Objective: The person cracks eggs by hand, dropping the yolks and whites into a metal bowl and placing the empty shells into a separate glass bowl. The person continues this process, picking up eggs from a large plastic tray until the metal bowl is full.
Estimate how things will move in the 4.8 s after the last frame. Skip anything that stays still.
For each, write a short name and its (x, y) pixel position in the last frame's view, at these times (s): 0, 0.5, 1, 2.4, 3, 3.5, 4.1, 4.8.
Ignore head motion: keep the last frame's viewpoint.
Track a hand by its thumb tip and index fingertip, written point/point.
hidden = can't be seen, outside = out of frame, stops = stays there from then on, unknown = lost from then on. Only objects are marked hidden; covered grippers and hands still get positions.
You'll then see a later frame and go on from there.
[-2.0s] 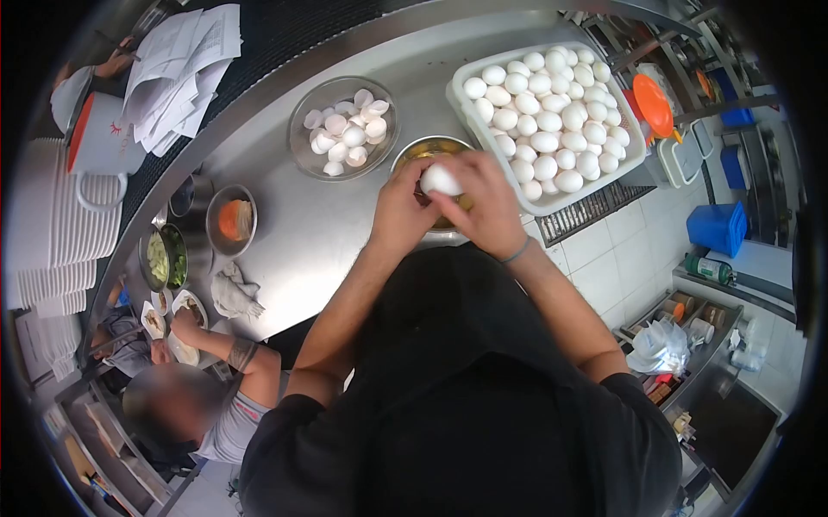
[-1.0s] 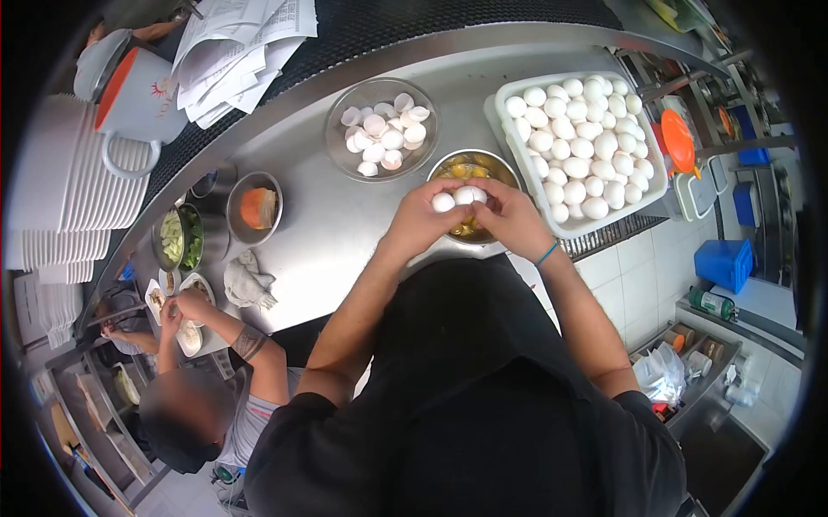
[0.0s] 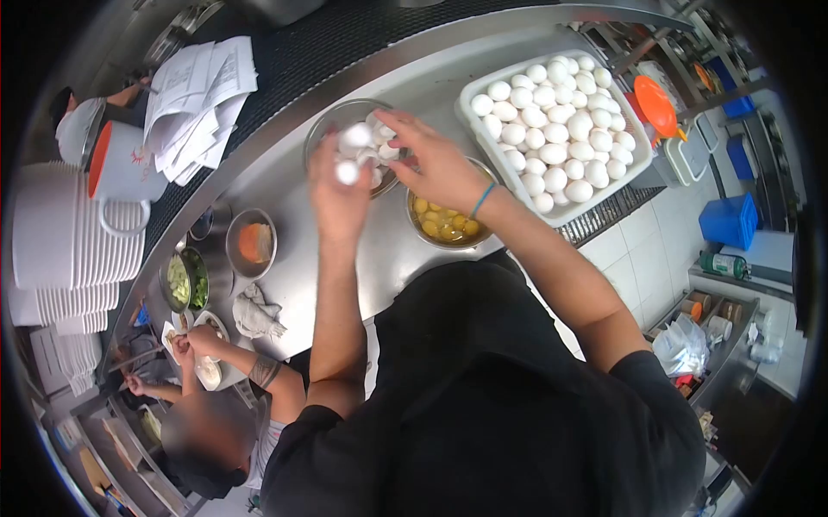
white egg: (347, 172) (375, 199) (446, 196) (423, 210) (420, 214) (341, 171) (411, 184) (430, 190)
white egg: hidden (533, 183) (516, 150) (454, 203) (440, 205) (392, 139) hidden hidden
white egg: hidden hidden hidden hidden hidden hidden (517, 156) (458, 184)
left hand: (367, 155)/(337, 130) (388, 203)/(372, 184) (458, 209)/(444, 183) (448, 212)/(439, 195) (437, 218)/(432, 198) (365, 165)/(341, 142) (420, 194)/(409, 170) (449, 199)/(437, 171)
right hand: (395, 165)/(382, 122) (537, 188)/(521, 176) (512, 170)/(517, 135) (456, 215)/(449, 187) (462, 219)/(441, 192) (427, 172)/(416, 135) (519, 162)/(513, 158) (454, 206)/(452, 166)

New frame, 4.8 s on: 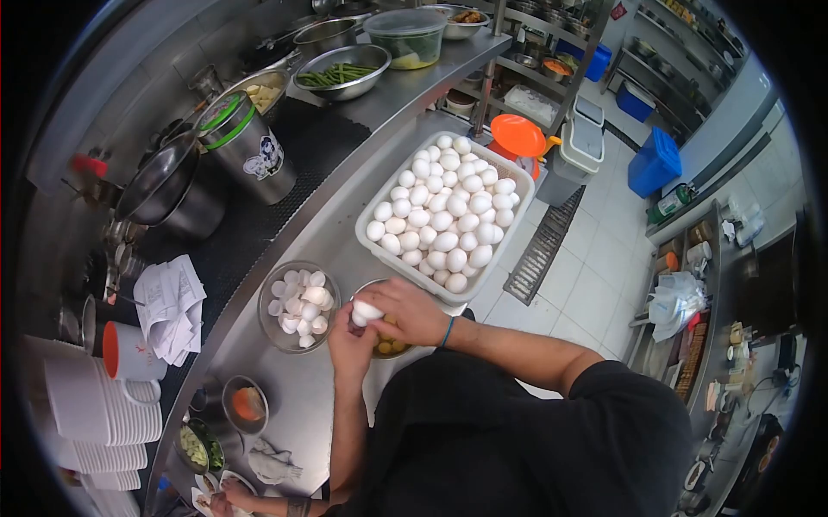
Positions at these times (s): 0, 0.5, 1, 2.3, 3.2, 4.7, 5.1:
white egg: (360, 318) (361, 322) (355, 333) (361, 333) (275, 325) (360, 309) (362, 320)
white egg: hidden hidden hidden hidden hidden (383, 268) (374, 299)
left hand: (376, 319)/(359, 301) (376, 326)/(360, 310) (371, 334)/(351, 311) (376, 324)/(365, 310) (286, 309)/(264, 300) (374, 312)/(355, 298) (376, 321)/(359, 307)
right hand: (374, 324)/(359, 297) (367, 315)/(358, 280) (374, 320)/(370, 299) (383, 321)/(371, 306) (355, 284)/(337, 260) (376, 287)/(375, 250) (373, 313)/(369, 290)

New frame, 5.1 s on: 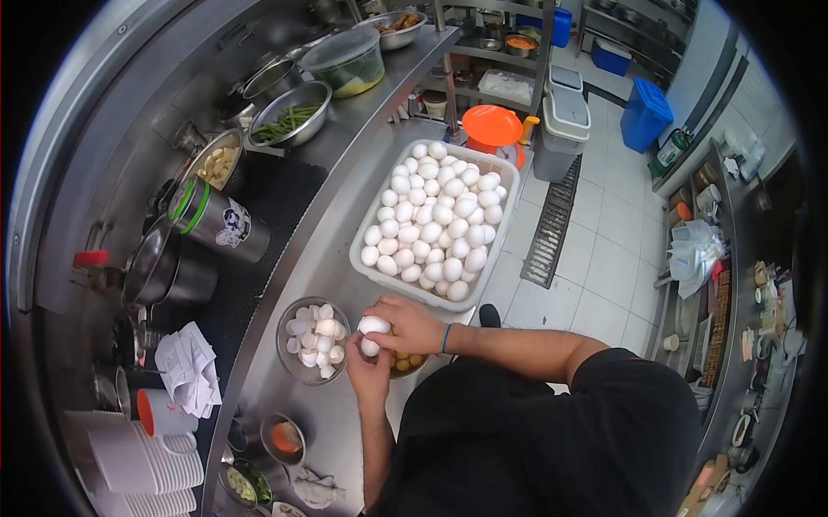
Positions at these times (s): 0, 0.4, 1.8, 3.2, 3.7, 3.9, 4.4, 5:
white egg: (374, 326) (385, 341) (380, 346) hidden hidden hidden hidden hidden
white egg: hidden hidden hidden (433, 272) (368, 340) (376, 331) (390, 329) (389, 337)
right hand: (374, 339)/(368, 317) (378, 337)/(382, 334) (408, 338)/(388, 333) (440, 277)/(426, 264) (374, 348)/(363, 325) (375, 342)/(368, 321) (378, 346)/(377, 335) (378, 350)/(372, 335)

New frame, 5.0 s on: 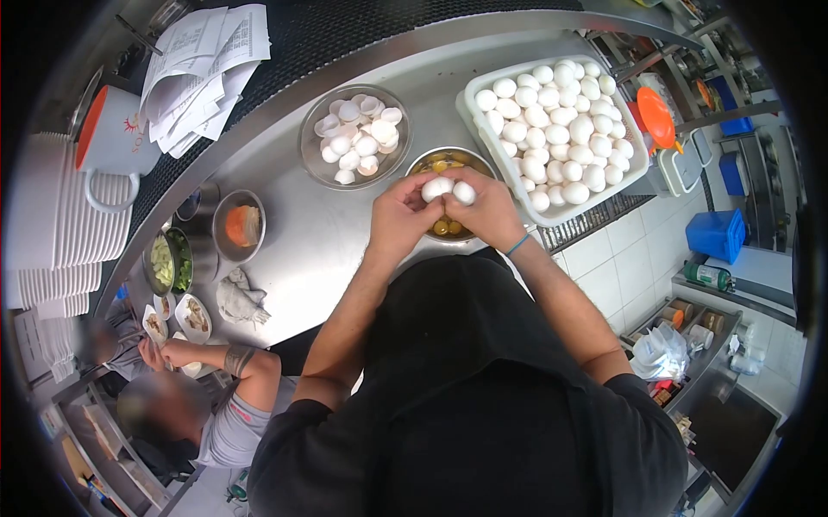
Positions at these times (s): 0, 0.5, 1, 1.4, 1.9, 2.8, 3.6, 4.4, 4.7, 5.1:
white egg: (437, 189) (438, 187) (429, 192) (346, 143) hidden hidden hidden hidden hidden hidden
white egg: (463, 193) (463, 192) (471, 190) (403, 143) (438, 186) (427, 192) (416, 190) (418, 199) stops
white egg: hidden hidden hidden hidden hidden (576, 71) (459, 165) (442, 187) stops
left hand: (441, 200)/(436, 175) (441, 198)/(436, 175) (429, 204)/(434, 175) (355, 154)/(337, 123) (437, 215)/(438, 161) (443, 199)/(431, 177) (431, 201)/(417, 165) (441, 199)/(432, 182) stops
right hand: (443, 197)/(445, 176) (445, 194)/(446, 174) (467, 194)/(455, 169) (398, 153)/(383, 111) (423, 203)/(436, 144) (568, 78)/(581, 60) (460, 171)/(459, 149) (445, 198)/(441, 177) stops

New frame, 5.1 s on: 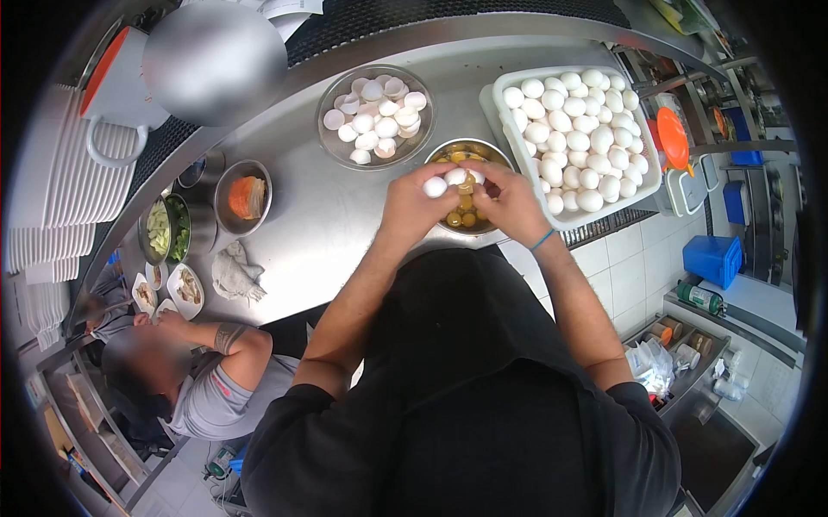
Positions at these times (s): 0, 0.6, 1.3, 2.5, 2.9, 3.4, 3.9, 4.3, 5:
white egg: (435, 187) (410, 170) (373, 171) (444, 183) (437, 185) (440, 191) (436, 193) (383, 157) (391, 174)
white egg: (463, 176) (431, 149) hidden hidden hidden hidden hidden hidden hidden
white egg: hidden hidden (612, 183) (485, 173) (470, 179) (465, 183) (462, 186) (412, 142) hidden
left hand: (458, 191)/(454, 170) (428, 167)/(420, 137) (382, 175)/(363, 152) (460, 197)/(450, 163) (469, 192)/(462, 173) (463, 195)/(456, 176) (451, 199)/(452, 176) (401, 158)/(390, 133) (400, 183)/(388, 160)
right hand: (472, 191)/(464, 165) (451, 162)/(426, 129) (604, 182)/(623, 179) (486, 172)/(483, 160) (476, 184)/(469, 168) (468, 196)/(466, 173) (480, 195)/(464, 174) (441, 164)/(425, 126) (595, 149)/(601, 130)

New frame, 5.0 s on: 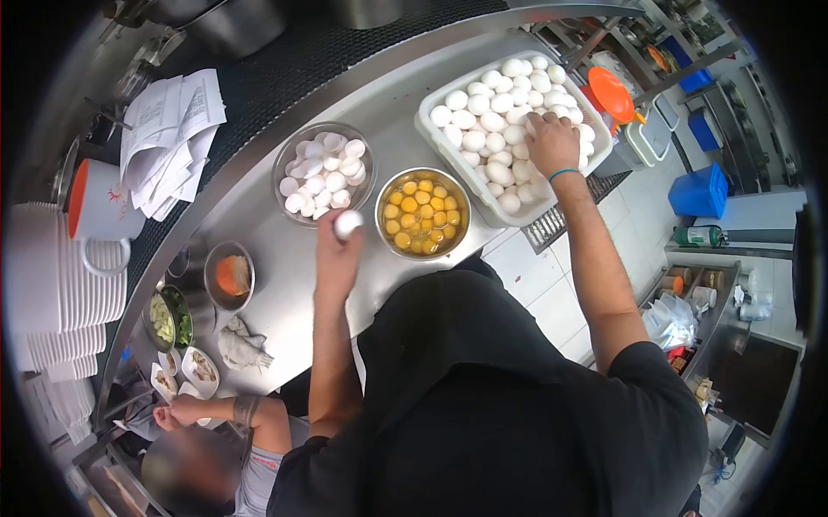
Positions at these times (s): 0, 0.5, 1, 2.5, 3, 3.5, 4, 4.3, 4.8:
white egg: (348, 224) (410, 205) (404, 211) (409, 207) (407, 207) (338, 190) hidden hidden hidden
white egg: (536, 125) (483, 127) (430, 187) (440, 211) (440, 204) (391, 185) (438, 184) (552, 172) (590, 179)
left hand: (358, 229)/(342, 211) (423, 216)/(405, 193) (417, 221)/(402, 195) (409, 225)/(402, 198) (404, 224)/(403, 198) (348, 207)/(331, 183) (353, 208)/(343, 192) (465, 187)/(464, 164) (564, 146)/(564, 126)
right hand: (532, 136)/(532, 116) (474, 152)/(489, 106) (433, 201)/(429, 172) (424, 216)/(418, 192) (432, 209)/(414, 189) (385, 188)/(358, 166) (422, 190)/(428, 151) (544, 167)/(557, 155) (583, 180)/(591, 162)

